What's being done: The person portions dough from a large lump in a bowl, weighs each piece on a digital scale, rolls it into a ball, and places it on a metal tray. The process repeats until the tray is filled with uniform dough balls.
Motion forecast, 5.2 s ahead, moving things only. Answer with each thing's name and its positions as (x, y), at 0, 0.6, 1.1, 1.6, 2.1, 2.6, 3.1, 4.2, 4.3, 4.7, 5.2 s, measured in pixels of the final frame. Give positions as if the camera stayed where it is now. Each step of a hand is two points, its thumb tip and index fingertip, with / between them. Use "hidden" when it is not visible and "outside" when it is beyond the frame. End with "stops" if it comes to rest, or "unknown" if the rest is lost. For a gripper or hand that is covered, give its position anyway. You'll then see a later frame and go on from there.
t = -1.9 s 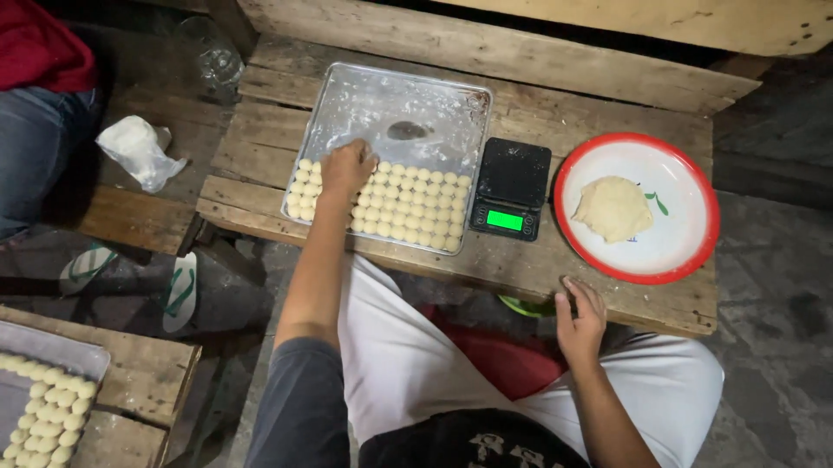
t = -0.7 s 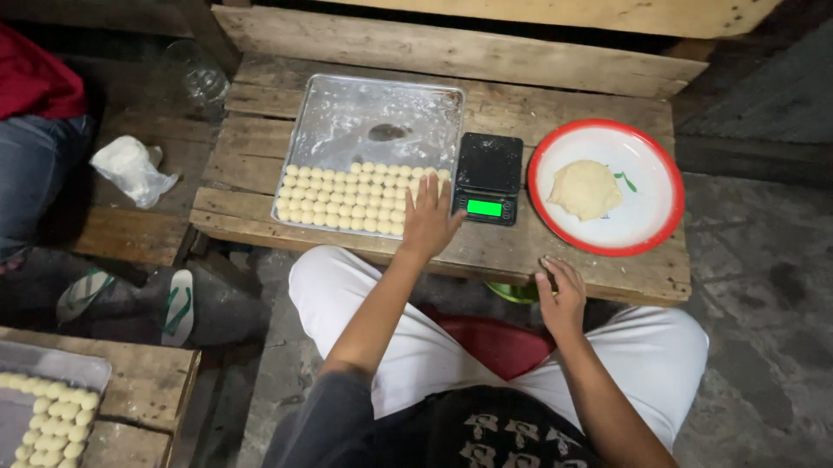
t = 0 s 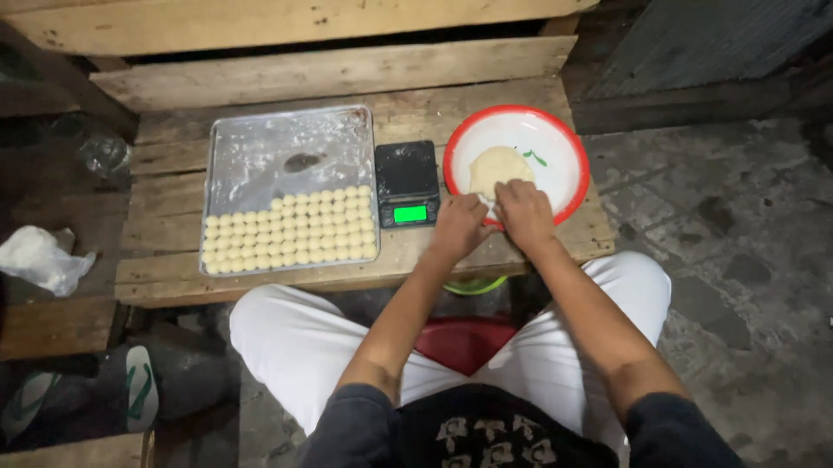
small dough portion: hidden hidden hidden hidden (521, 197) (520, 183) hidden hidden hidden hidden (398, 170)
left hand: (495, 231)/(483, 215) (497, 227)/(489, 217) (497, 223)/(491, 215) (499, 226)/(490, 213) (497, 226)/(487, 214) (494, 241)/(491, 232) (435, 248)/(453, 243) (401, 167)/(397, 166) (399, 164)/(396, 164) (414, 176)/(416, 162) (456, 302)/(457, 300)
right hand: (499, 209)/(498, 189) (504, 211)/(506, 198) (504, 215)/(501, 210) (496, 201)/(494, 197) (523, 199)/(520, 190) (530, 184)/(526, 175) (429, 266)/(424, 259) (475, 249)/(486, 223) (478, 246)/(489, 221) (481, 244)/(486, 226) (495, 211)/(513, 201)

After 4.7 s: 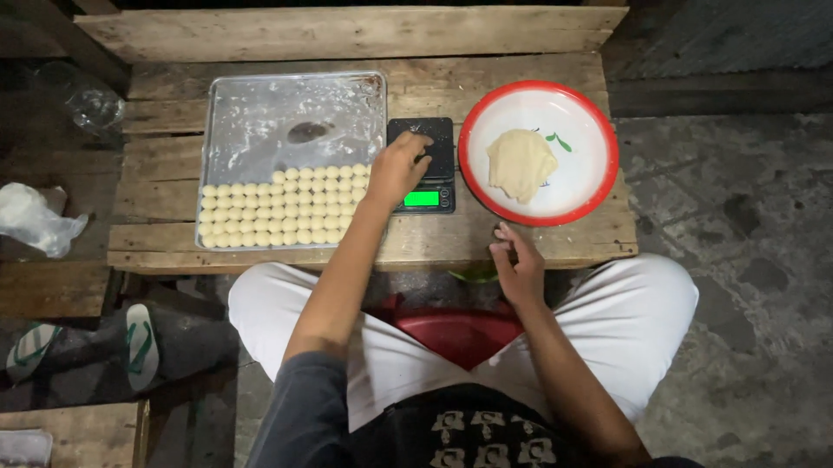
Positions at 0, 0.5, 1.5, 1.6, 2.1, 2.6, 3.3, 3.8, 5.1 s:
left hand: (428, 163)/(431, 147) (462, 302)/(463, 300) (460, 300)/(460, 291) (460, 300)/(461, 292) (461, 303)/(463, 292) (465, 305)/(466, 292) (447, 299)/(451, 292) (454, 305)/(458, 291) (443, 301)/(438, 295)
right hand: (494, 245)/(502, 225) (512, 207)/(533, 198) (542, 176)/(547, 176) (531, 199)/(544, 180) (541, 189)/(554, 190) (480, 175)/(482, 154) (398, 152)/(406, 153) (451, 168)/(471, 148) (544, 201)/(538, 200)

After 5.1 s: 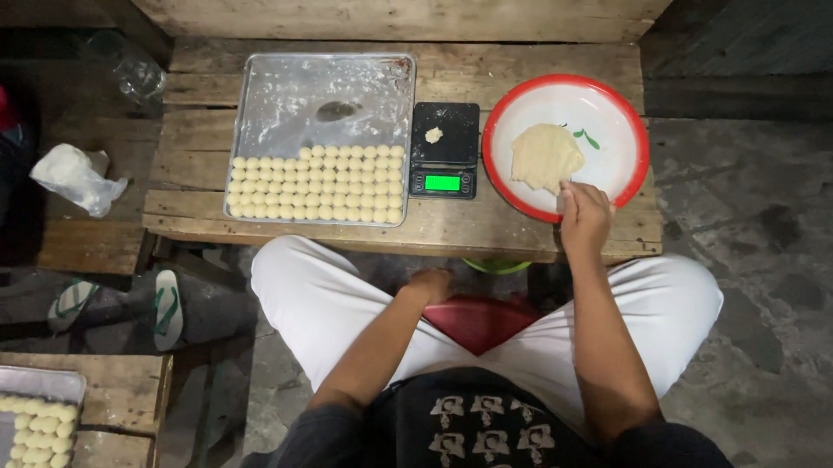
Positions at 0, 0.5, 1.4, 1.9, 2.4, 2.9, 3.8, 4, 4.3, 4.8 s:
left hand: (457, 286)/(453, 281) (456, 286)/(451, 282) (463, 221)/(464, 222) (434, 138)/(437, 138) (458, 188)/(463, 196) (485, 295)/(489, 260) (425, 271)/(469, 232) (435, 290)/(492, 265) (416, 295)/(469, 253) (420, 273)/(477, 250)
right hand: (566, 190)/(561, 189) (558, 194)/(563, 196) (565, 187)/(568, 201) (558, 194)/(563, 197) (565, 202)/(563, 225) (441, 327)/(484, 246) (418, 441)/(407, 350) (451, 377)/(474, 282) (443, 359)/(465, 265) (417, 415)/(412, 320)

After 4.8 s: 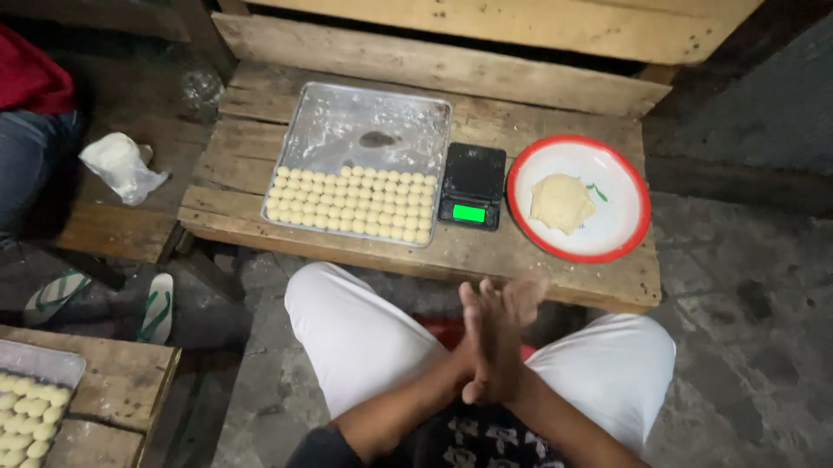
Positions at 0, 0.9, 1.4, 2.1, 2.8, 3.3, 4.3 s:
left hand: (470, 276)/(518, 263) (486, 369)/(502, 323) (508, 306)/(521, 298) (469, 329)/(477, 321) (427, 256)/(425, 241) (317, 163)/(313, 162) (354, 170)/(340, 143)
right hand: (466, 401)/(470, 310) (509, 333)/(532, 291) (484, 337)/(502, 286) (496, 316)/(527, 293) (536, 290)/(560, 249) (547, 278)/(562, 254) (533, 283)/(543, 261)

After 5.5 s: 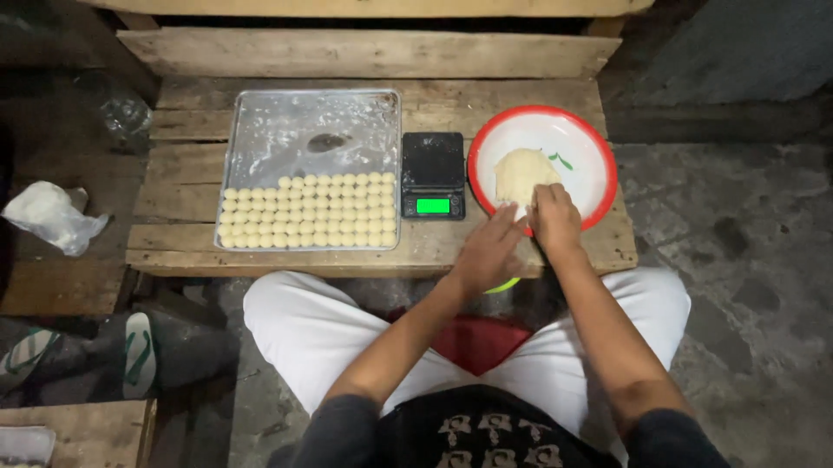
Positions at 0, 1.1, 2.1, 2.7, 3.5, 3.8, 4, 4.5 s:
small irregular dough piece: hidden (558, 216) (442, 178) (423, 151) stops
large dough lump: (526, 177) (530, 174) (544, 173) (544, 173) (528, 174) stops
left hand: (523, 260)/(523, 221) (536, 236)/(536, 182) (452, 186)/(445, 180) (436, 162)/(432, 155) (542, 229)/(538, 178) (538, 223)/(530, 171) (517, 227)/(511, 177) (484, 296)/(485, 257)
right hand: (531, 208)/(537, 190) (557, 214)/(555, 209) (534, 248)/(573, 218) (534, 244)/(562, 216) (542, 205)/(544, 202) (554, 196)/(548, 196) (560, 194)/(552, 193) (533, 207)/(542, 194)

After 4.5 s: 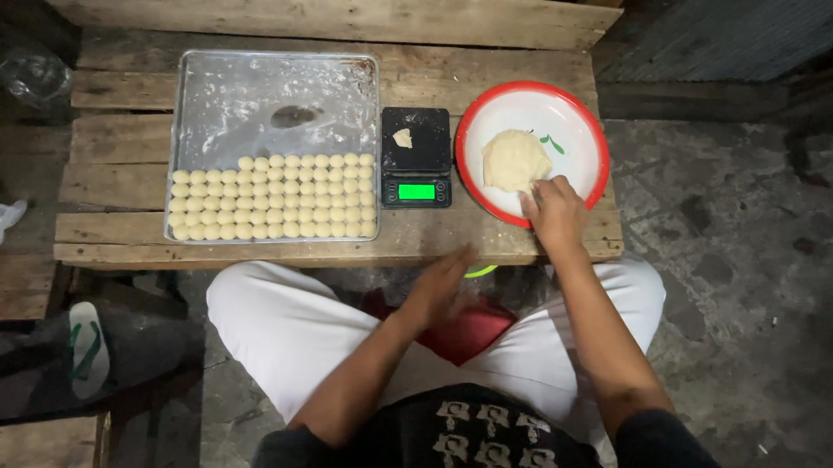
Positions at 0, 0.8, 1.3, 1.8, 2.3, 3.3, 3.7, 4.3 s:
large dough lump: (514, 160) (514, 160) (514, 160) (514, 160) (514, 160) (507, 162) (507, 163) (485, 167)
left hand: (474, 297)/(476, 256) (499, 304)/(514, 264) (481, 298)/(479, 281) (478, 297)/(477, 285) (477, 299)/(487, 276) (481, 285)/(491, 264) (499, 232)/(502, 225) (502, 225)/(506, 219)
right hand: (525, 200)/(536, 186) (488, 177)/(486, 154) (402, 140)/(407, 142) (410, 129)/(416, 138) (484, 148)/(488, 157) (489, 192)/(489, 175) (488, 182)/(490, 177) (469, 152)/(471, 135)

